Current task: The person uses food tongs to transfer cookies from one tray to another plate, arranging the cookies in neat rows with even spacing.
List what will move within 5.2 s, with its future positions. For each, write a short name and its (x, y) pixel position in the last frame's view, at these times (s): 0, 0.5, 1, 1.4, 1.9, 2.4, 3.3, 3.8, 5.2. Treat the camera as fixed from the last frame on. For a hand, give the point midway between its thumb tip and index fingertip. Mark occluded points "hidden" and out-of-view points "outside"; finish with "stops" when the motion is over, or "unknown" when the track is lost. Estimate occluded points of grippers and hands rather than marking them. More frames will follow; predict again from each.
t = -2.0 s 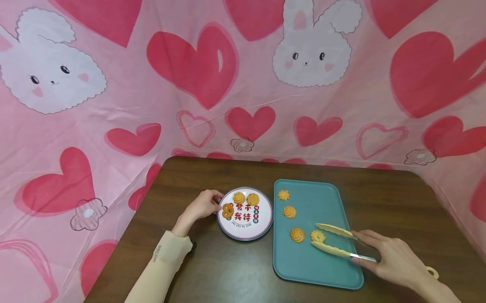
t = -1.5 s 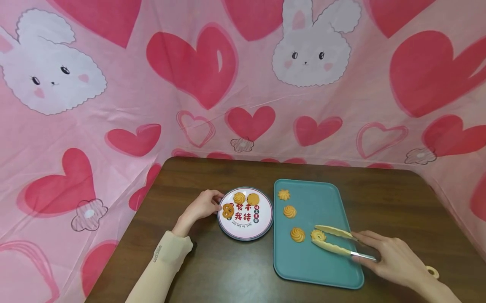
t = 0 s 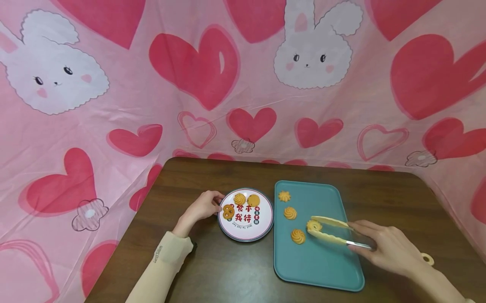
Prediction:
yellow and steel food tongs: (352, 236) (335, 222) (313, 213) (298, 208) (284, 207) (274, 209) stops
pale yellow ring cookie: (314, 226) (299, 217) (279, 211) (267, 208) (254, 209) (246, 211) stops
right hand: (351, 240) (332, 226) (310, 216) (295, 211) (281, 210) (271, 212) stops

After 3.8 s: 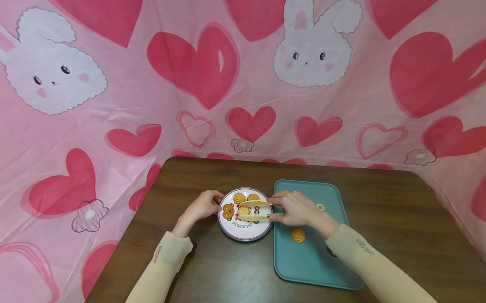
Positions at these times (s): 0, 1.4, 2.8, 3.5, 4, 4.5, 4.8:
yellow and steel food tongs: (272, 210) (274, 208) (314, 198) stops
right hand: (268, 212) (270, 209) (312, 201) stops

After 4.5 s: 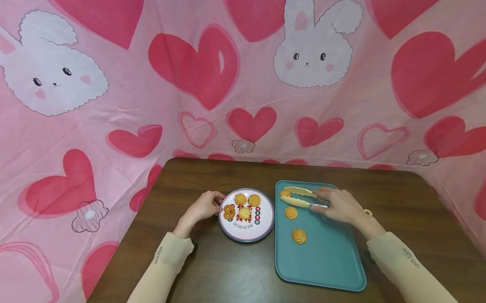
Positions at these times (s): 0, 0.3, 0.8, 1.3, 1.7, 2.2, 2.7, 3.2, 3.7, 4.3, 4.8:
yellow and steel food tongs: (315, 200) (315, 200) (316, 200) (312, 198) (305, 200) (298, 206) (293, 211) stops
golden star-shaped cookie: (286, 194) (286, 194) (286, 193) (280, 194) (274, 198) (266, 205) (263, 211) stops
right hand: (313, 202) (314, 202) (314, 201) (310, 200) (303, 203) (295, 210) (291, 214) stops

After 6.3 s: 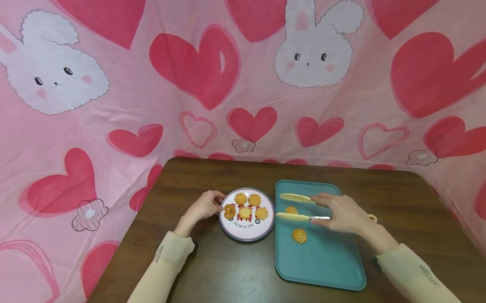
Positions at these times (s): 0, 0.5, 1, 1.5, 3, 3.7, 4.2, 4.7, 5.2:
yellow and steel food tongs: (314, 210) (323, 215) (324, 218) (324, 218) (318, 212) (297, 212) (284, 218) (276, 222) (272, 225)
golden swirl cookie: (292, 211) (292, 211) (292, 211) (291, 211) (284, 207) (263, 210) (252, 218) (244, 223) (240, 226)
right hand: (312, 212) (321, 217) (322, 220) (322, 221) (316, 215) (295, 215) (281, 221) (272, 226) (267, 228)

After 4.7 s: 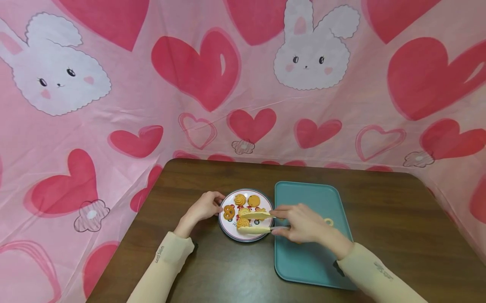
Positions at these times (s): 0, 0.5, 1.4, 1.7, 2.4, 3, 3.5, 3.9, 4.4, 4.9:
yellow and steel food tongs: (275, 222) (271, 225) (268, 226) (268, 226) (269, 222) (284, 214) (303, 215) (314, 223) (327, 234) (334, 241)
right hand: (271, 226) (266, 229) (263, 229) (263, 229) (265, 225) (282, 218) (300, 218) (312, 226) (325, 237) (331, 245)

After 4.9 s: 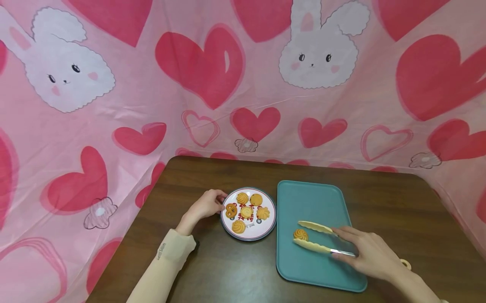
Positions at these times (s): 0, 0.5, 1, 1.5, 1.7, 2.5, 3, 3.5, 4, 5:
yellow and steel food tongs: (336, 242) (337, 244) (338, 243) (338, 244) (338, 244) (333, 234) (315, 223) (298, 220) (288, 223) (284, 225)
golden swirl cookie: (301, 235) (302, 233) (302, 233) (302, 233) (303, 233) (298, 225) (281, 218) (266, 219) (258, 223) (255, 225)
right hand: (333, 246) (335, 247) (335, 248) (336, 249) (336, 249) (331, 238) (313, 227) (295, 225) (285, 227) (280, 229)

